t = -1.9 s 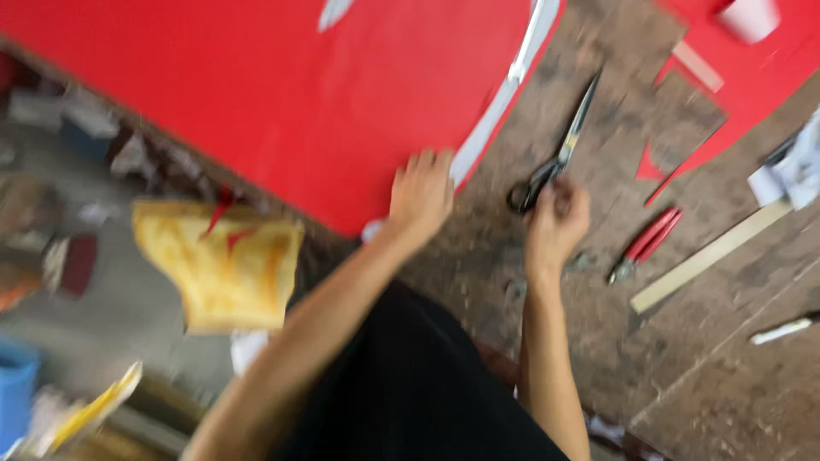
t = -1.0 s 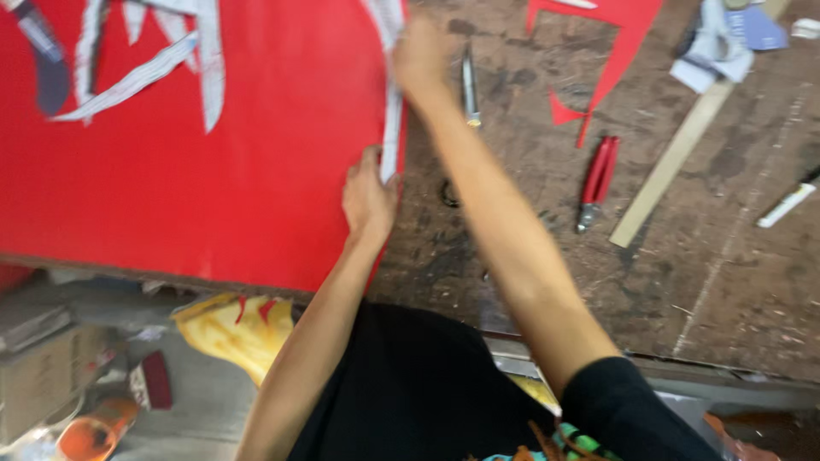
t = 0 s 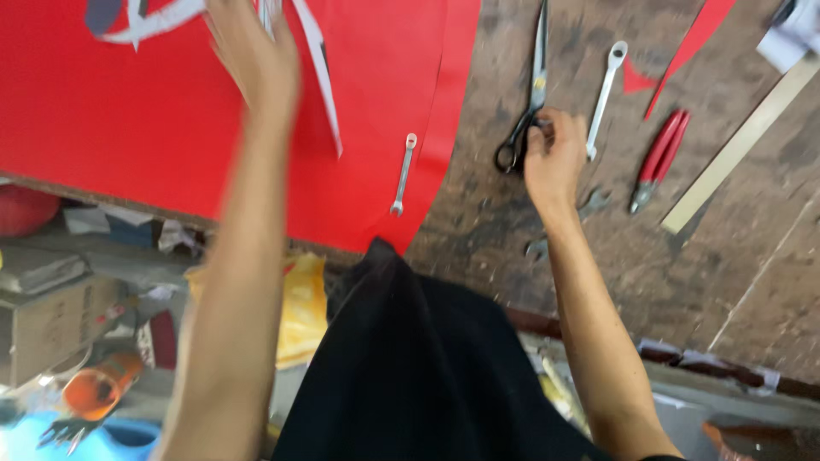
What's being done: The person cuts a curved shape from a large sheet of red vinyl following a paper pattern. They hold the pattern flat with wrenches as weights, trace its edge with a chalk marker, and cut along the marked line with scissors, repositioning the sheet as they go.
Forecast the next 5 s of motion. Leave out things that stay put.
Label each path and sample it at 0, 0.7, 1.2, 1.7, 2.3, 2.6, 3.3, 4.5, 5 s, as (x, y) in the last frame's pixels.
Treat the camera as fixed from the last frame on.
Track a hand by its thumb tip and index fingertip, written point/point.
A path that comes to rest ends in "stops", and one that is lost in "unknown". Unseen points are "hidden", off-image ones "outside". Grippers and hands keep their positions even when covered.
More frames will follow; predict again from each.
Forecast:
small silver combination wrench: (405, 174) (423, 172) (325, 88) (325, 115) stops
slim curved white paper pattern: (320, 70) (312, 108) stops
white chalk marker: hidden hidden (452, 240) (438, 240) (424, 246) (419, 249) (432, 263) (478, 254) (476, 227)
curved red vinyl strip: (446, 115) (446, 115) (446, 115) (446, 115) (446, 115) (446, 115) (446, 115) (452, 138) outside
left hand: (275, 1)/outside (416, 199)/(409, 170) (312, 120)/(314, 109) (400, 246)/(425, 184) (392, 254)/(430, 188) (392, 254)/(431, 188) (393, 257)/(430, 192) (431, 192)/(453, 167) outside
right hand: (535, 129)/(541, 114) outside (435, 230)/(425, 224) (427, 234)/(422, 227) (413, 239)/(414, 234) (411, 242)/(411, 238) (422, 252)/(421, 248) (501, 254)/(494, 232) (485, 214)/(499, 196)

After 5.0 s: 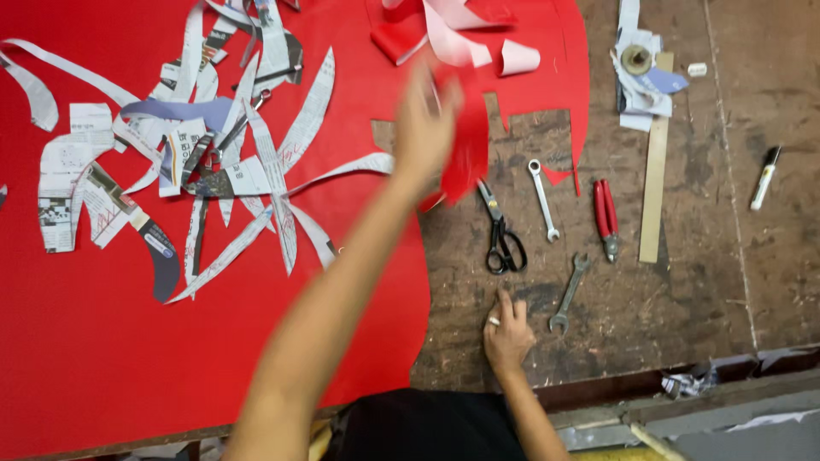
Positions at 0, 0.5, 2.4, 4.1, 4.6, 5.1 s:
right hand: (496, 307)/(500, 288) (502, 305)/(503, 288) (267, 299)/(232, 283) unknown

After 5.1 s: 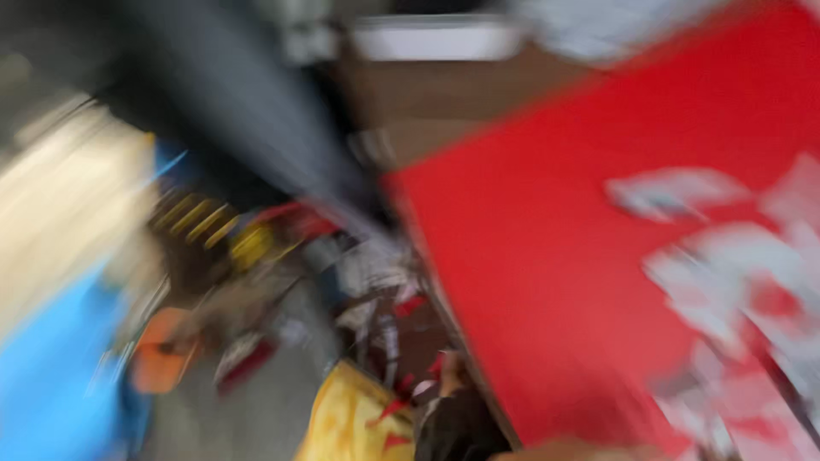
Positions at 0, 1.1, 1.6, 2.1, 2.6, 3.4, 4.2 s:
left hand: (614, 449)/(622, 376) outside outside outside outside outside outside
right hand: (710, 419)/(717, 403) outside outside outside outside outside outside

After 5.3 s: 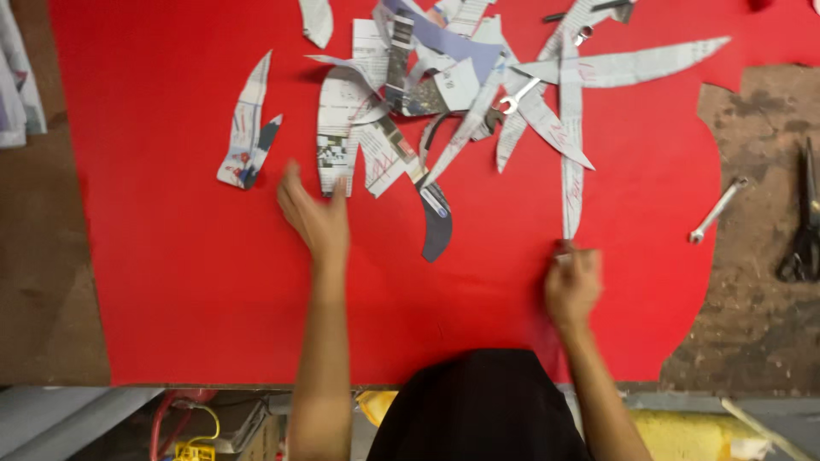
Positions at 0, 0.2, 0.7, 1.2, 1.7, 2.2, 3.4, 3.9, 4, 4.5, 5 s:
small silver combination wrench: (717, 210) (717, 210) (717, 210) (717, 210) (717, 210) (717, 210) (717, 210) (717, 210) (717, 210) (717, 210) (714, 187)
white chalk marker: (562, 259) (558, 264) (593, 309) (617, 341) (628, 323) (615, 344) (652, 359) (684, 329) (687, 307) (695, 244) (703, 179)
long S-curved newspaper pattern: (337, 122) (344, 123) (507, 377) (591, 322) (674, 266) (643, 264) (630, 251) (629, 235) stops
left hand: (344, 182)/(298, 165) (337, 148)/(300, 117) (449, 349)/(455, 329) (506, 274)/(514, 259) (670, 155)/(706, 138) (610, 214)/(615, 180) (617, 259)/(618, 192) (619, 270)/(615, 206) stops
right hand: (578, 247)/(579, 249) (556, 261)/(562, 244) (560, 316)/(570, 289) (592, 340)/(585, 336) (613, 308)/(613, 311) (602, 338)/(614, 329) (641, 350)/(663, 328) (676, 319)/(693, 301) (678, 298)/(695, 279) (681, 202)/(698, 188) (689, 187)/(721, 163)

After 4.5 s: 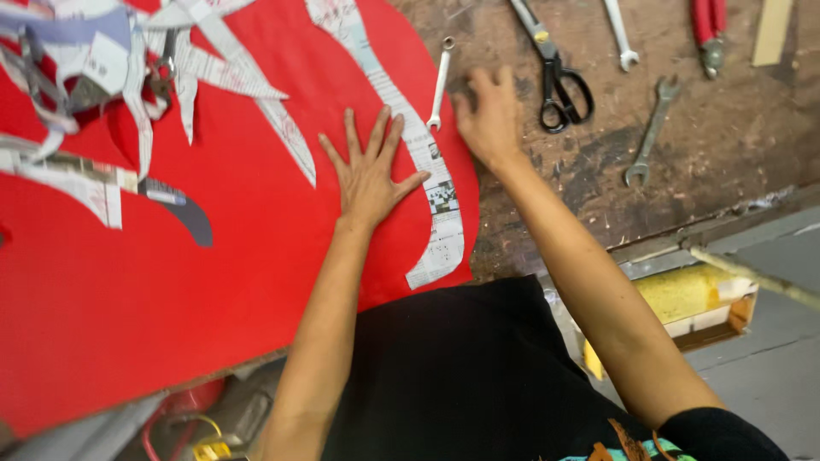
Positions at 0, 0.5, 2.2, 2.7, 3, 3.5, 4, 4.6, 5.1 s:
small silver combination wrench: (441, 85) (456, 61) (363, 38) stops
white chalk marker: (492, 126) (471, 51) (423, 61) (474, 204) hidden hidden hidden hidden hidden
long S-curved newspaper pattern: (413, 128) (413, 128) (413, 128) (445, 175) (446, 174) (445, 160) (447, 158) (442, 154) (436, 145)
left hand: (430, 180)/(397, 115) (434, 181)/(400, 116) (440, 187)/(413, 124) (445, 269)/(442, 216) (437, 282)/(446, 219) (435, 269)/(444, 206) (439, 251)/(448, 179) (439, 258)/(447, 188) (446, 243)/(443, 179)
right hand: (452, 87)/(461, 66) (461, 66)/(481, 25) (422, 85)/(417, 55) (464, 224)/(454, 185) (468, 235)/(457, 187) (471, 240)/(462, 189) (465, 238)/(458, 185) (467, 249)/(463, 197) (461, 221)/(458, 177)

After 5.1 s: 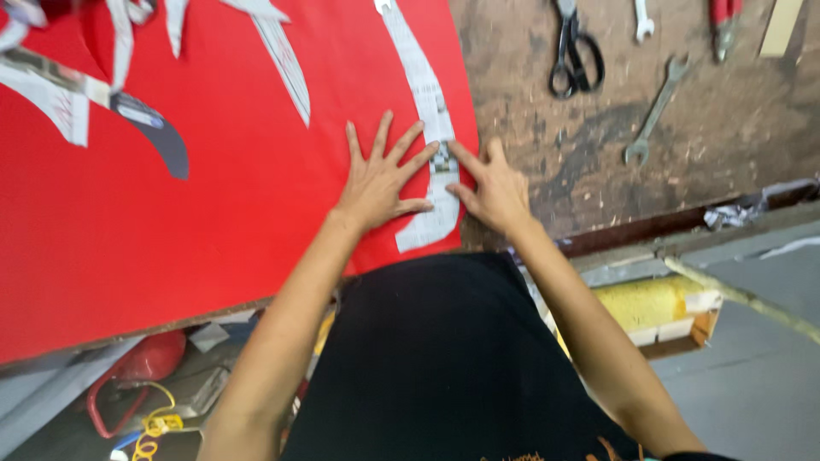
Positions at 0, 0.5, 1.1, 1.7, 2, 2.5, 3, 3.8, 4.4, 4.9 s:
large silver ratchet wrench: (642, 17) (642, 17) (642, 17) (642, 17) (642, 17) hidden hidden (447, 171) stops
white chalk marker: hidden hidden hidden hidden hidden hidden hidden (480, 198) (528, 197) (668, 119)
left hand: (432, 210)/(436, 142) outside outside (385, 12)/outside (433, 170)/(429, 125) (433, 216)/(435, 148) (426, 222)/(443, 150) (415, 239)/(440, 172) (411, 244)/(441, 184) (421, 156)/(421, 112)

